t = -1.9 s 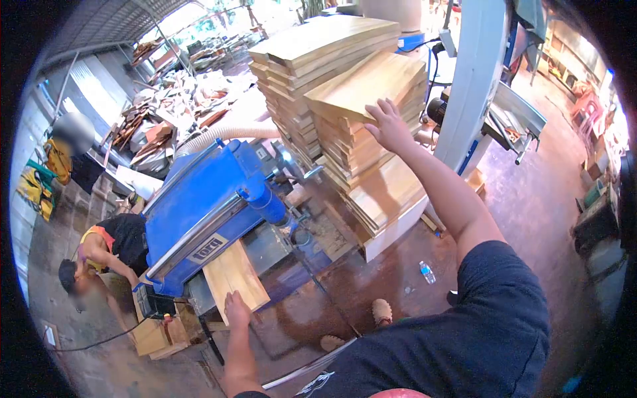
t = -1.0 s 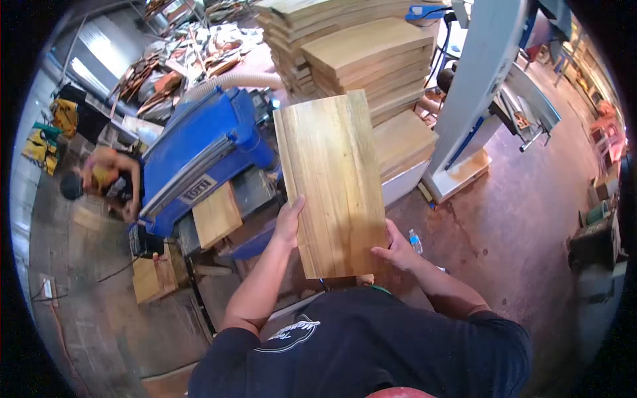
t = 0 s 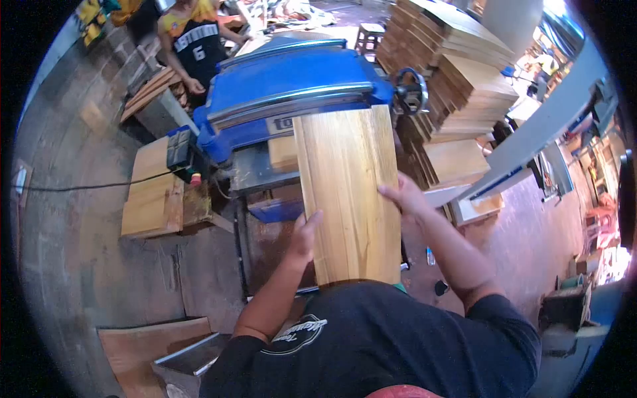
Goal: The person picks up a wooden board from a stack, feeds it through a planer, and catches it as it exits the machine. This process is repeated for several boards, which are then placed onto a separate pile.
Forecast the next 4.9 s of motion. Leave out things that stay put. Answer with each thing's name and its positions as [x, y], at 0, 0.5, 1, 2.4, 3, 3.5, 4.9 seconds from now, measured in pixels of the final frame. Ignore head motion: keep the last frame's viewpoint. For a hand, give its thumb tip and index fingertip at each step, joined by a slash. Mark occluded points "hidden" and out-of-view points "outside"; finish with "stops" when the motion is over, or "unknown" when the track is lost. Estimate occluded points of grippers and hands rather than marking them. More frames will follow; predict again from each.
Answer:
light wooden board: [349, 195] [330, 218] [315, 205] [301, 166] [302, 168] [300, 162] [297, 143]
light wooden board: [480, 77] [480, 77] [480, 77] [480, 77] [480, 77] [482, 78] [438, 174]
left hand: [319, 214]/[324, 207] [302, 217]/[312, 220] [302, 250]/[300, 249] [313, 193]/[312, 189] [309, 179]/[307, 176] [325, 173]/[323, 168] [444, 168]/[438, 166]
right hand: [379, 188]/[377, 178] [363, 238]/[362, 239] [350, 226]/[346, 233] [322, 204]/[313, 187] [374, 215]/[381, 193] [469, 88]/[480, 77] [478, 225]/[469, 208]

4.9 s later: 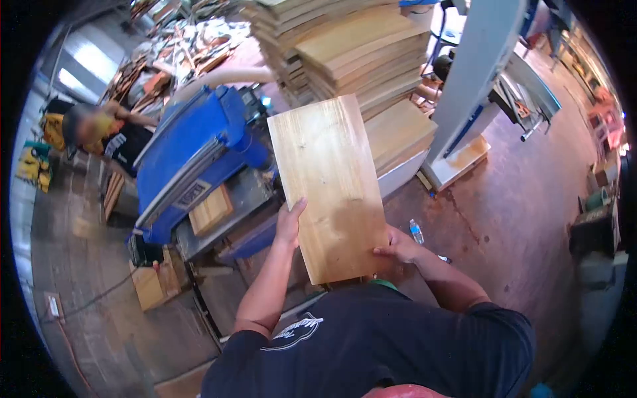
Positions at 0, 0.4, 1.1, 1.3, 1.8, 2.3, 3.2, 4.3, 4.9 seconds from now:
light wooden board: [329, 189] [281, 237] [235, 273] [234, 270] [180, 301] [190, 302] [208, 249] [212, 221] [217, 212]
left hand: [303, 199]/[308, 192] [252, 250]/[259, 245] [219, 280]/[231, 276] [228, 291]/[238, 287] unknown
right hand: [373, 250]/[366, 227] [281, 210]/[284, 206] [253, 290]/[259, 287] [264, 292]/[269, 290] [218, 346]/[201, 325] [227, 338]/[204, 327] [246, 274]/[227, 265] [264, 189]/[260, 167] [346, 82]/[351, 57]

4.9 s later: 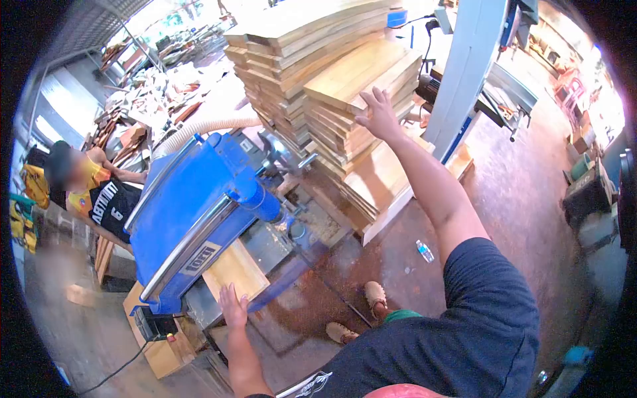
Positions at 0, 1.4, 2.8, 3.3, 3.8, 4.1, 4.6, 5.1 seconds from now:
light wooden board: [234, 275] [248, 270] hidden hidden hidden hidden hidden hidden
light wooden board: [363, 74] [363, 237] [247, 334] [247, 315] [237, 298] [236, 294] [231, 280] [231, 280]
left hand: [246, 299]/[232, 286] [340, 243]/[339, 240] [241, 358]/[261, 345] [251, 344]/[256, 336] [251, 333]/[252, 328] [247, 332]/[246, 329] [289, 351]/[287, 344] [336, 330]/[332, 324]
right hand: [361, 118]/[363, 92] [418, 299]/[407, 278] [285, 388]/[253, 374] [289, 354]/[258, 347] [268, 327]/[243, 312] [263, 317]/[242, 305] [325, 218]/[339, 203] [376, 106]/[375, 117]

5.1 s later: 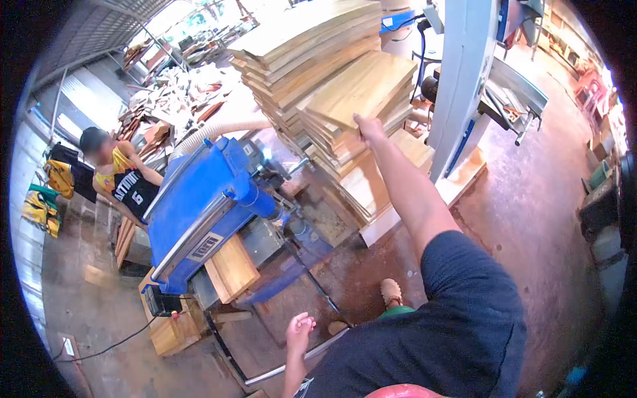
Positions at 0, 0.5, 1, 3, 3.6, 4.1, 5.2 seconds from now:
light wooden board: [362, 90] [369, 223] [329, 248] [223, 329] [237, 313] [232, 290] [220, 267]
left hand: [308, 320]/[307, 314] [346, 225]/[346, 223] [305, 289]/[296, 280] [244, 367]/[253, 354] [253, 341]/[259, 327] [244, 330]/[260, 312] [276, 333]/[287, 335]
right hand: [357, 113]/[358, 123] [416, 280]/[405, 262] [363, 254]/[356, 252] [245, 383]/[233, 362] [259, 357]/[242, 343] [255, 326]/[239, 314] [326, 173]/[328, 175]

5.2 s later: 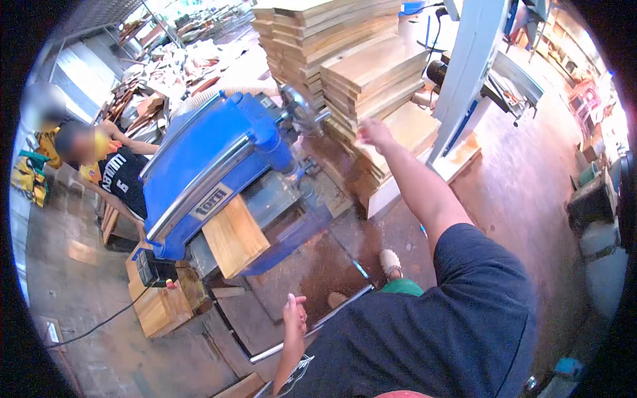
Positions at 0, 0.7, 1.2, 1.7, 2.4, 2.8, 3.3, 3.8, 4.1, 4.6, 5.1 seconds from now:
pinkish wooden board with a knot: [374, 62] [394, 81] [411, 177] [337, 222] [278, 286] [280, 286] [257, 264] [253, 260] [246, 246] [243, 237] [231, 221]
left hand: [292, 295]/[303, 297] [334, 202]/[337, 205] [393, 177]/[394, 178] [312, 239]/[306, 231] [264, 301]/[265, 296] [287, 326]/[287, 317] [276, 317]/[276, 314] [269, 309]/[273, 309] [253, 290]/[255, 289] [241, 275]/[245, 276] [275, 273]/[280, 282]
right hand: [355, 122]/[354, 126] [411, 117]/[411, 120] [445, 236]/[434, 228] [384, 234]/[381, 229] [310, 292]/[314, 293] [311, 288]/[317, 291] [277, 260]/[288, 263] [292, 280]/[296, 277] [280, 264]/[284, 264] [269, 253]/[276, 254] [368, 188]/[372, 192]

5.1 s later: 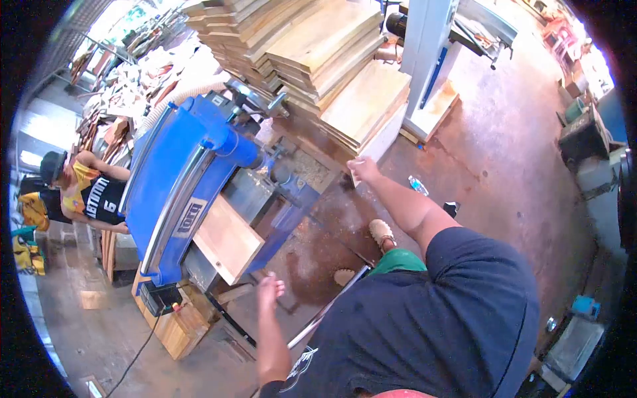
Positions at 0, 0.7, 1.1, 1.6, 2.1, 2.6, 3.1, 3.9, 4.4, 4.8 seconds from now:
pale wooden board: [366, 101] [369, 106] [374, 113] [371, 172] [269, 220] [229, 299] [264, 270] [249, 236] [245, 234] [239, 228]
left hand: [270, 272]/[277, 279] [312, 287]/[311, 287] [314, 232]/[314, 233] [356, 201]/[357, 200] [264, 283]/[269, 275] [216, 313]/[219, 292] [242, 288]/[251, 268] [256, 291]/[260, 288] [247, 283]/[251, 281] [241, 275]/[242, 280]
right hand: [344, 163]/[349, 167] [369, 140]/[375, 140] [384, 134]/[384, 135] [410, 209]/[402, 203] [331, 296]/[324, 269] [280, 368]/[249, 366] [278, 337]/[251, 333] [262, 280]/[242, 278] [252, 271]/[234, 269] [253, 271]/[232, 267]

